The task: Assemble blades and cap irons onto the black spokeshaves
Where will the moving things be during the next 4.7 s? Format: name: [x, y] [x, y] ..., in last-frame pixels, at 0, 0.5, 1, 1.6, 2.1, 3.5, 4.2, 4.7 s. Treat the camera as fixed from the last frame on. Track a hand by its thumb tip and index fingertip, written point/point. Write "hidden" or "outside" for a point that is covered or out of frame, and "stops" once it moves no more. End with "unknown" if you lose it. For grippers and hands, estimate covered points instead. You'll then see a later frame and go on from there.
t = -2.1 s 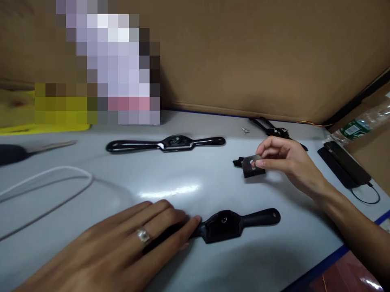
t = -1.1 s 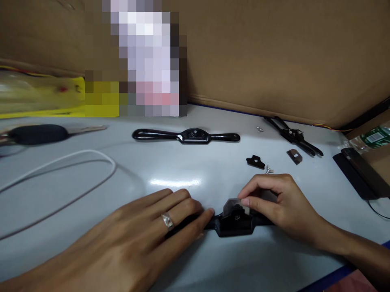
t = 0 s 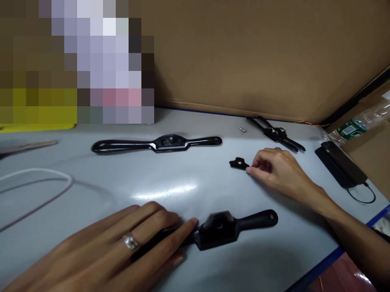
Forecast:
black spokeshave body: hidden [221, 228] [221, 230] [219, 231] [213, 234] [220, 236] [218, 237] [218, 239]
silver wing screw: hidden [252, 178] hidden hidden hidden [220, 224] stops
right hand: [247, 168]/[254, 173] [241, 174]/[247, 181] [213, 212]/[217, 232] [211, 209]/[217, 230] [210, 218]/[213, 229] [227, 208]/[230, 231] [227, 218]/[238, 242] [209, 226]/[222, 232]

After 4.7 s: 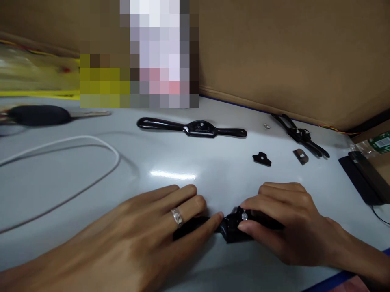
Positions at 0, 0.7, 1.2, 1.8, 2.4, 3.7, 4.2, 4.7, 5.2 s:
left hand: [184, 222]/[225, 220] [182, 225]/[224, 220] [185, 224]/[224, 221] [185, 224]/[226, 219] [182, 225]/[224, 222] [190, 219]/[219, 223] [190, 221]/[219, 226] [182, 223]/[218, 225] [194, 221]/[221, 221]
right hand: [234, 214]/[241, 222] [247, 207]/[241, 217] [252, 204]/[244, 218] [254, 214]/[243, 235] [256, 213]/[244, 231] [235, 201]/[231, 221] [249, 197]/[247, 220] [250, 201]/[248, 224] [238, 200]/[237, 219]

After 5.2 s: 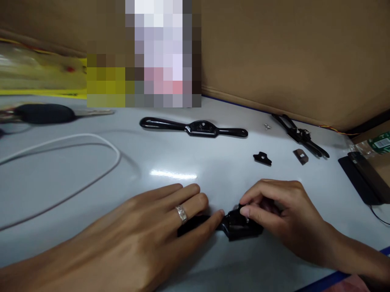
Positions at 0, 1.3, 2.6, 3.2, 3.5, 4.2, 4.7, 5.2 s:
silver wing screw: [246, 217] [240, 217] [241, 216] [242, 212] [243, 217] [243, 214] [241, 210] [241, 214]
left hand: [196, 218]/[223, 219] [183, 218]/[227, 210] [183, 220]/[229, 209] [190, 218]/[229, 211] [188, 221]/[229, 214] [185, 220]/[227, 217] [188, 220]/[228, 215] [185, 220]/[228, 215]
right hand: [239, 199]/[238, 217] [233, 230]/[245, 213] [251, 217]/[237, 213] [246, 222]/[244, 230] [255, 216]/[259, 232] [251, 212]/[255, 231] [245, 215]/[246, 230] [246, 215]/[248, 234]

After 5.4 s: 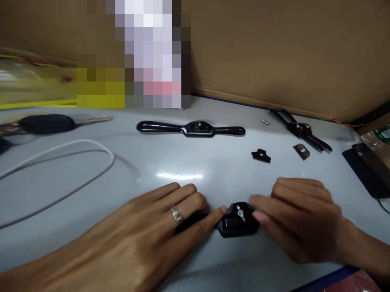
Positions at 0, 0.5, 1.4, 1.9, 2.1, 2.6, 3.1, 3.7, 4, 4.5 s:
black spokeshave body: [238, 221] [235, 219] [234, 218] [236, 218] [234, 217] [233, 218] [233, 218] [231, 218] stops
slotted steel blade: [237, 207] [235, 206] [233, 205] [232, 205] [234, 203] [233, 204] [234, 204] [231, 204] [228, 206] [228, 206]
left hand: [182, 218]/[227, 211] [184, 218]/[223, 211] [184, 217]/[235, 199] [195, 213]/[227, 209] [197, 213]/[225, 210] [189, 215]/[232, 201] [184, 216]/[235, 197] [195, 215]/[222, 211] [195, 219]/[224, 211] [196, 215]/[227, 208]
right hand: [252, 205]/[254, 217] [248, 216]/[260, 221] [255, 213]/[239, 206] [265, 207]/[230, 203] [270, 204]/[228, 207] [268, 211]/[242, 204] [269, 209]/[232, 201] [264, 203]/[226, 207] [243, 206]/[231, 211] [223, 211]/[233, 211]

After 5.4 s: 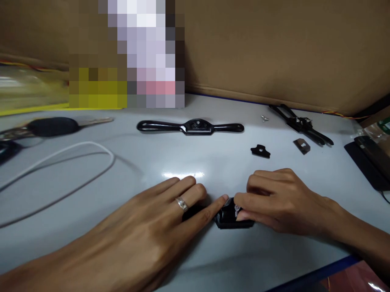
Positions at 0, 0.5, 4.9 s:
black spokeshave body: [233, 214] [232, 201] [282, 122]
black spokeshave body: [197, 127] [197, 127] [207, 167]
slotted steel blade: [230, 201] [231, 190] hidden
silver wing screw: [237, 208] [234, 194] hidden
silver wing screw: [264, 118] [264, 118] [264, 130]
left hand: [184, 218]/[230, 196] [191, 200]/[228, 187] [176, 179]/[179, 185]
right hand: [231, 204]/[231, 206] [265, 164]/[258, 169] [252, 163]/[247, 143]

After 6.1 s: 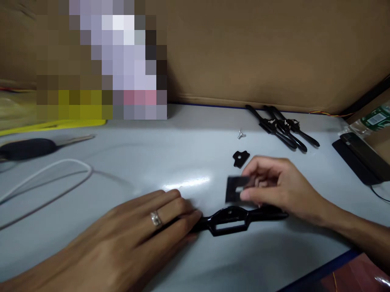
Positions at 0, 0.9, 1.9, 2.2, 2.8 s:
black spokeshave body: [229, 221] [233, 231] stops
slotted steel blade: [238, 190] [233, 222] stops
black cap iron: [241, 158] [241, 158] [241, 158] [241, 158] [245, 169]
left hand: [178, 224]/[205, 218] [180, 229]/[205, 225] [183, 233]/[204, 228] stops
right hand: [230, 196]/[245, 184] [227, 210]/[224, 225] [238, 176]/[231, 187] [258, 142]/[238, 130] [242, 159]/[242, 167]

